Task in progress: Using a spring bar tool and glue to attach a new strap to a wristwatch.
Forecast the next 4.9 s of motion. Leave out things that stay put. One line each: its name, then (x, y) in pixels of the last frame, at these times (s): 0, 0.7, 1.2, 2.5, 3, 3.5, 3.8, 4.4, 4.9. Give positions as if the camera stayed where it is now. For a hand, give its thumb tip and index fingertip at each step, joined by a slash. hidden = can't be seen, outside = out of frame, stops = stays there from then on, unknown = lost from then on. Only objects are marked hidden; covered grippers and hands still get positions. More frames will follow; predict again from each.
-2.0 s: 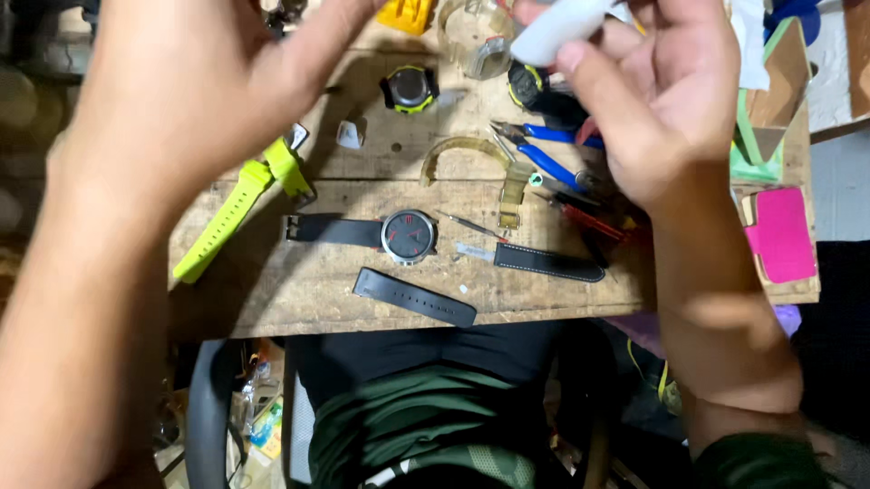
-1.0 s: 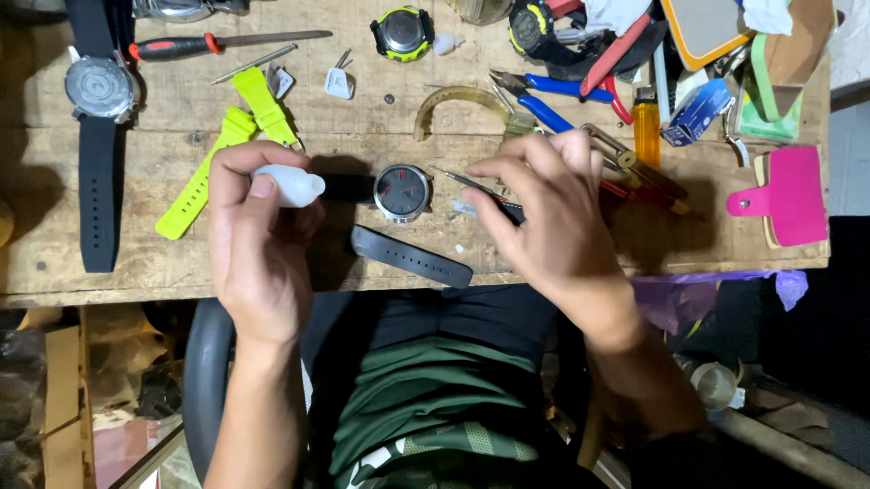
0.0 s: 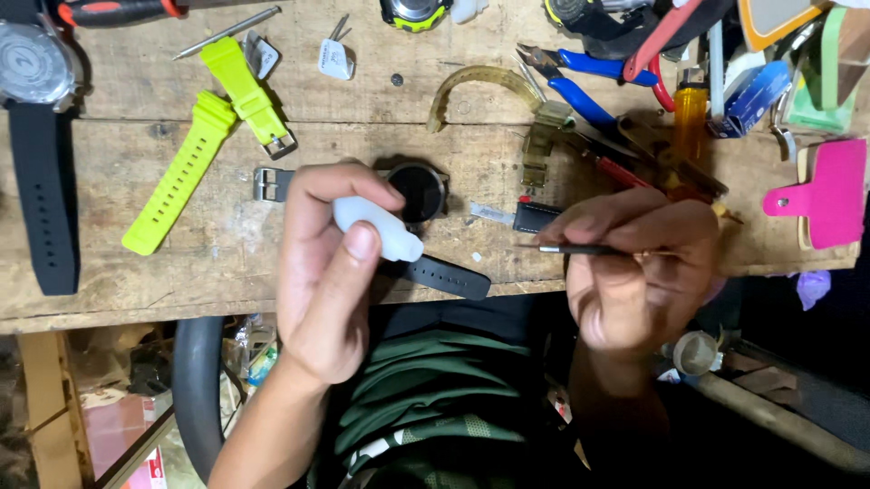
small white glue bottle: (377, 227) (378, 256) (392, 258) (395, 251) (401, 248) (408, 243) (411, 243) (407, 240) (403, 229)
thin spring bar tool: (591, 249) (508, 313) (502, 309) (527, 248) (494, 272) (478, 259) (486, 264) (490, 260) (563, 216)
left hand: (361, 238)/(384, 199) (362, 263)/(394, 233) (382, 268)/(408, 234) (387, 262)/(411, 229) (396, 259)/(415, 227) (404, 253)/(422, 223) (406, 252)/(424, 225) (405, 251)/(423, 219) (409, 241)/(401, 208)
right hand: (608, 254)/(627, 236) (516, 326)/(539, 308) (498, 319)/(520, 313) (519, 253)/(539, 228) (501, 266)/(504, 266) (488, 262)/(491, 256) (491, 258)/(491, 249) (500, 253)/(500, 247) (588, 216)/(583, 216)

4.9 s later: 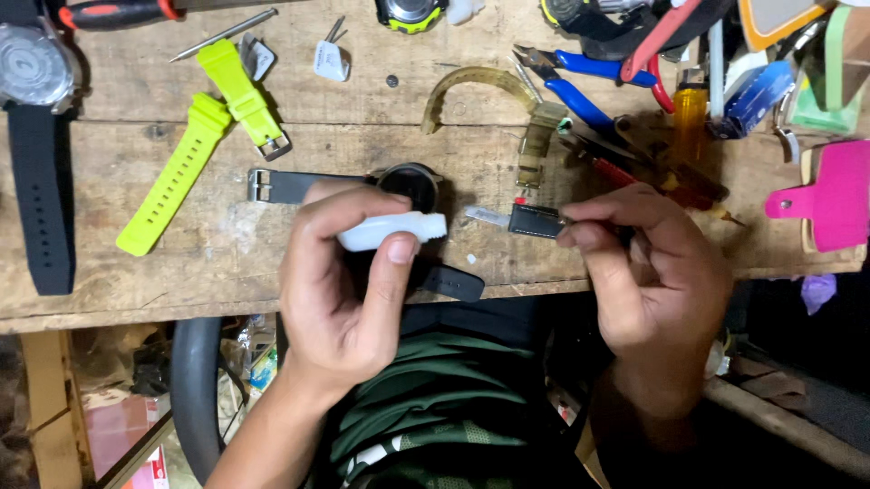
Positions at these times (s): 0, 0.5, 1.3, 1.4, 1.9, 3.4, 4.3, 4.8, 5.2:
small white glue bottle: (391, 230) (255, 214) (194, 217) (201, 211) stops
thin spring bar tool: (557, 217) (563, 219) (573, 219) (575, 217) (612, 223) (589, 300) (585, 303) (583, 309) (590, 306)
black leather strap with white stitching: (541, 223) (541, 223) (541, 223) (541, 223) (569, 230) (539, 361) (523, 379) (515, 381) (509, 380)
left hand: (397, 242)/(391, 209) (275, 205)/(251, 212) (202, 188)/(159, 204) (333, 209)/(286, 198) (547, 243)/(519, 221) (550, 312)/(573, 281) (545, 315)/(570, 290) stops
right hand: (583, 218)/(577, 217) (577, 217)/(577, 214) (588, 217)/(593, 217) (590, 217)/(592, 214) (617, 225)/(626, 217) (596, 297)/(602, 297) (600, 296)/(602, 300) (600, 302)/(605, 303) (609, 307)/(612, 299)

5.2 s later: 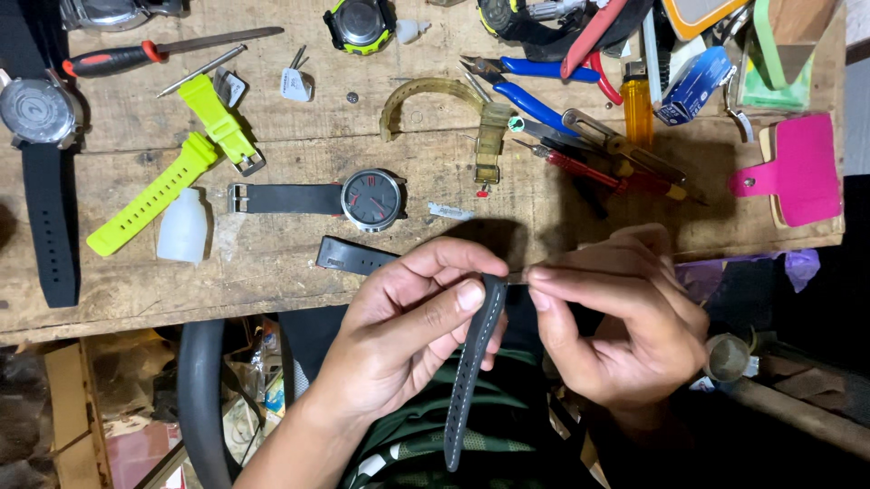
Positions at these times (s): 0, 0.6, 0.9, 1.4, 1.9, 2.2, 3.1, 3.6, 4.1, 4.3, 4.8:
small white glue bottle: (183, 227) (183, 227) (183, 227) (237, 253) (303, 325) (311, 335) (329, 333) (273, 304) (198, 224) (231, 248) (260, 376)
thin spring bar tool: (523, 283) (570, 252) (524, 250) (443, 255) (397, 324) (386, 324) (406, 306) (432, 248) (448, 234) (438, 240) (423, 406)
black leather strap with white stitching: (472, 367) (302, 305) (105, 307) (163, 311) (199, 396) (205, 411) (248, 414) (165, 383) (143, 280) (142, 317) (107, 429)
left hand: (478, 293)/(505, 271) (271, 279)/(281, 245) (145, 276)/(44, 242) (238, 293)/(210, 255) (279, 388)/(264, 320) (272, 396)/(276, 331) (244, 390)/(297, 327) (235, 382)/(234, 290) (193, 254)/(164, 213) (216, 289)/(191, 233) (211, 437)/(195, 349)
right hand: (541, 283)/(541, 274) (566, 246)/(572, 258) (527, 256)/(549, 244) (438, 255)/(445, 243) (415, 311)/(416, 318) (420, 313)/(398, 312) (407, 297)/(416, 301) (456, 249)/(458, 239) (467, 241)/(471, 224) (460, 248)/(464, 233) (457, 407)/(461, 401)

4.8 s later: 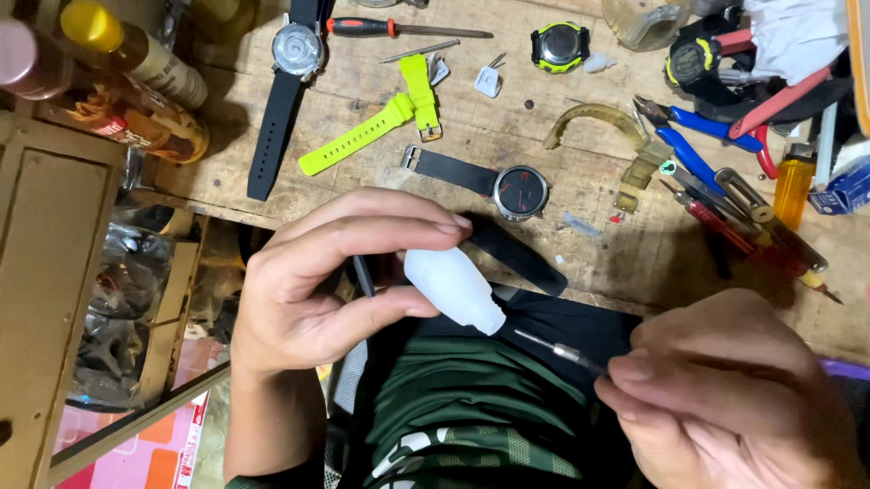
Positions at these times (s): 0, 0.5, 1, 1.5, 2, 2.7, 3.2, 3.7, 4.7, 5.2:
small white glue bottle: (453, 287) (469, 313) (501, 289) (509, 262) (499, 236) (462, 204) (476, 236) (483, 258) (462, 239) (449, 231)
thin spring bar tool: (578, 359) (555, 350) (585, 319) (581, 293) (575, 278) (596, 264) (564, 273) (535, 264) (532, 246) (531, 236)
black leather strap with white stitching: (362, 276) (371, 307) (401, 295) (417, 275) (410, 254) (388, 222) (398, 241) (395, 243) (401, 215) (389, 206)
left hand: (434, 308)/(444, 239) (446, 339)/(448, 263) (473, 315)/(476, 249) (477, 287)/(484, 234) (469, 265)/(478, 211) (442, 238)/(446, 185) (452, 264)/(465, 213) (459, 246)/(457, 262) (468, 207)/(457, 238) (454, 197)/(454, 223)
right hand: (604, 373)/(629, 359) (592, 370)/(598, 364) (614, 340)/(633, 312) (608, 297)/(617, 286) (604, 281)/(614, 272) (619, 267)/(638, 259) (588, 292)/(605, 278) (561, 261)/(553, 254) (542, 242)/(536, 234) (543, 231)/(537, 226)

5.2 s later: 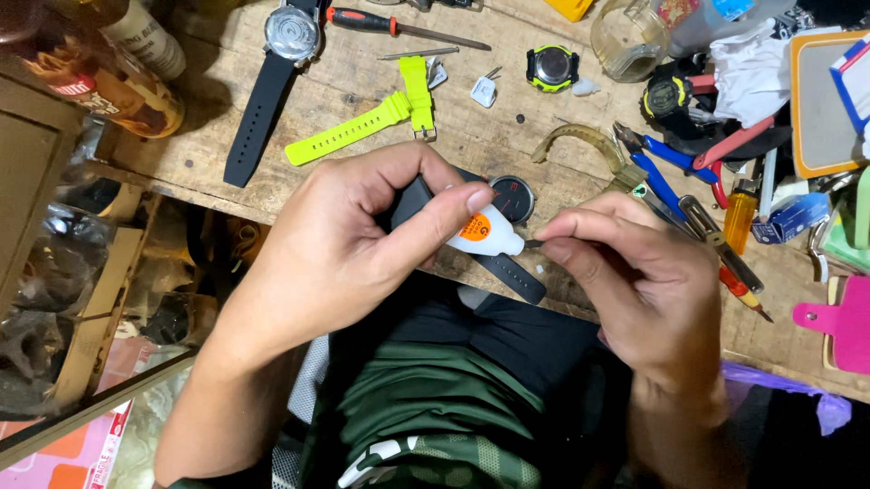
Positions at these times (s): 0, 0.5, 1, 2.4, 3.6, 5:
small white glue bottle: (483, 231) (474, 190) (386, 147) (384, 136) stops
thin spring bar tool: (534, 244) (580, 210) (587, 219) (547, 288) (557, 292) (557, 294)
black leather strap with white stitching: (411, 202) (395, 176) (348, 163) (484, 316) (494, 329) (472, 337)
left hand: (480, 199)/(472, 225) (451, 161)/(444, 193) (404, 144)/(349, 147) (496, 268)/(510, 309) (512, 275)/(518, 312) (518, 258)/(514, 317)
right hand: (547, 240)/(541, 235) (608, 212)/(606, 207) (609, 228)/(605, 219) (568, 296)/(565, 284) (577, 290)/(579, 282) (574, 289)/(581, 305)

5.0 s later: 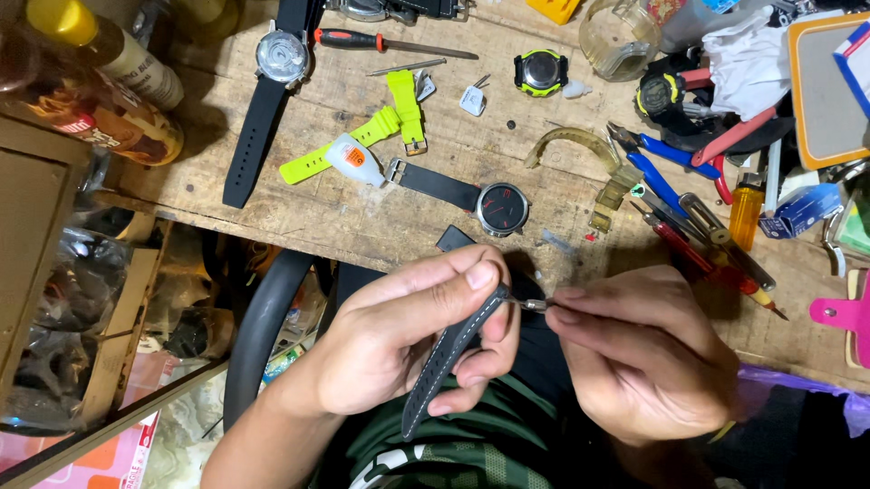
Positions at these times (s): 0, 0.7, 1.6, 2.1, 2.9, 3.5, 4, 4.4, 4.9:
small white glue bottle: (355, 160) (355, 160) (364, 168) (430, 221) (473, 258) (497, 260) (501, 276) (496, 271) (403, 189)
thin spring bar tool: (538, 306) (535, 296) (548, 233) (510, 252) (525, 258) (551, 254) (551, 260) (541, 259) (584, 210)
black leather strap with white stitching: (446, 356) (438, 349) (333, 191) (380, 244) (410, 277) (424, 268) (425, 280) (431, 276) (357, 212)
left hand: (490, 275)/(489, 334) (482, 270)/(479, 331) (365, 195)/(366, 164) (410, 242)/(417, 223) (442, 282)/(436, 268) (481, 293)/(471, 258) (475, 305)/(474, 276) (464, 293)/(446, 275) (394, 222)/(394, 198)
right hand: (555, 300)/(561, 317) (547, 292)/(552, 301) (563, 247)/(567, 236) (526, 259)/(525, 252) (543, 266)/(523, 247) (565, 253)/(561, 252) (567, 255)/(569, 253) (554, 255)/(549, 254) (629, 215)/(619, 210)

